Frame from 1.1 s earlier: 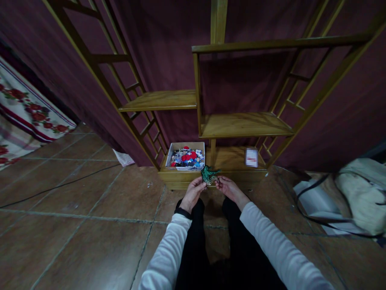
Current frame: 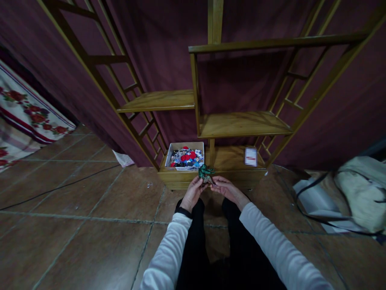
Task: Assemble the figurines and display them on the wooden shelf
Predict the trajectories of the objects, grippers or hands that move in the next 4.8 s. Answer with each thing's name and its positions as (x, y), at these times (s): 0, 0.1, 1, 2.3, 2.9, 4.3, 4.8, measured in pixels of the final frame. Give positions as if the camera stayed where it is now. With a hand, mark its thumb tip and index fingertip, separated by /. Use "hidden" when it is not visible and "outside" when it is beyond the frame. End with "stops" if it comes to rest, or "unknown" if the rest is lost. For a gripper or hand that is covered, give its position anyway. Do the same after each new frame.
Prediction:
right hand: (217, 183)/(213, 180) (217, 184)/(213, 180) (209, 190)/(206, 182) (214, 178)/(215, 174) (217, 179)/(220, 175) (214, 180)/(216, 177) (214, 180)/(216, 177)

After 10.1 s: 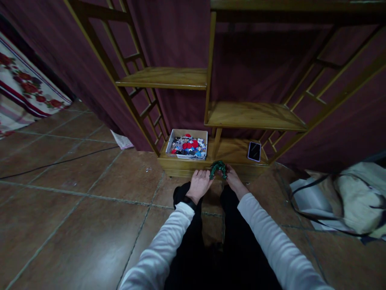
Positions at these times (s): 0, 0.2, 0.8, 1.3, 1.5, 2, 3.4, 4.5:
green dinosaur figurine: (218, 168) (218, 169) (218, 169) (219, 170) (218, 169) (212, 162) (213, 164) (216, 165)

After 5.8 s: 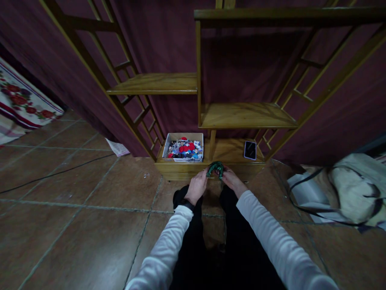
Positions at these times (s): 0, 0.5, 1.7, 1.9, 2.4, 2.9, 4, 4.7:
green dinosaur figurine: (215, 168) (210, 164) (205, 162) (206, 162) (210, 164) (212, 165) (204, 163) (202, 163)
left hand: (207, 178)/(210, 169) (206, 174)/(206, 174) (204, 172)/(203, 167) (204, 171)/(202, 166) (208, 175)/(205, 174) (209, 176)/(207, 175) (203, 170)/(203, 166) (200, 168)/(202, 167)
right hand: (217, 173)/(219, 167) (215, 173)/(216, 168) (215, 174)/(214, 168) (215, 174)/(214, 169) (215, 173)/(216, 169) (216, 172)/(217, 169) (216, 171)/(215, 168) (215, 177)/(210, 169)

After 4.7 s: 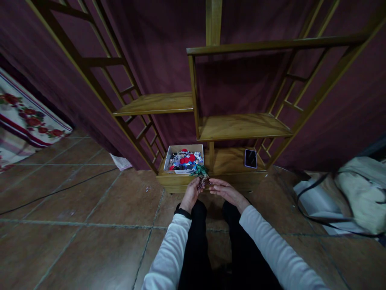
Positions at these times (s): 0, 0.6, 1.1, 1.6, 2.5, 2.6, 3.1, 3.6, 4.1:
green dinosaur figurine: (202, 175) (200, 176) (200, 176) (201, 175) (206, 175) (208, 176) (213, 176) (212, 177) (210, 179)

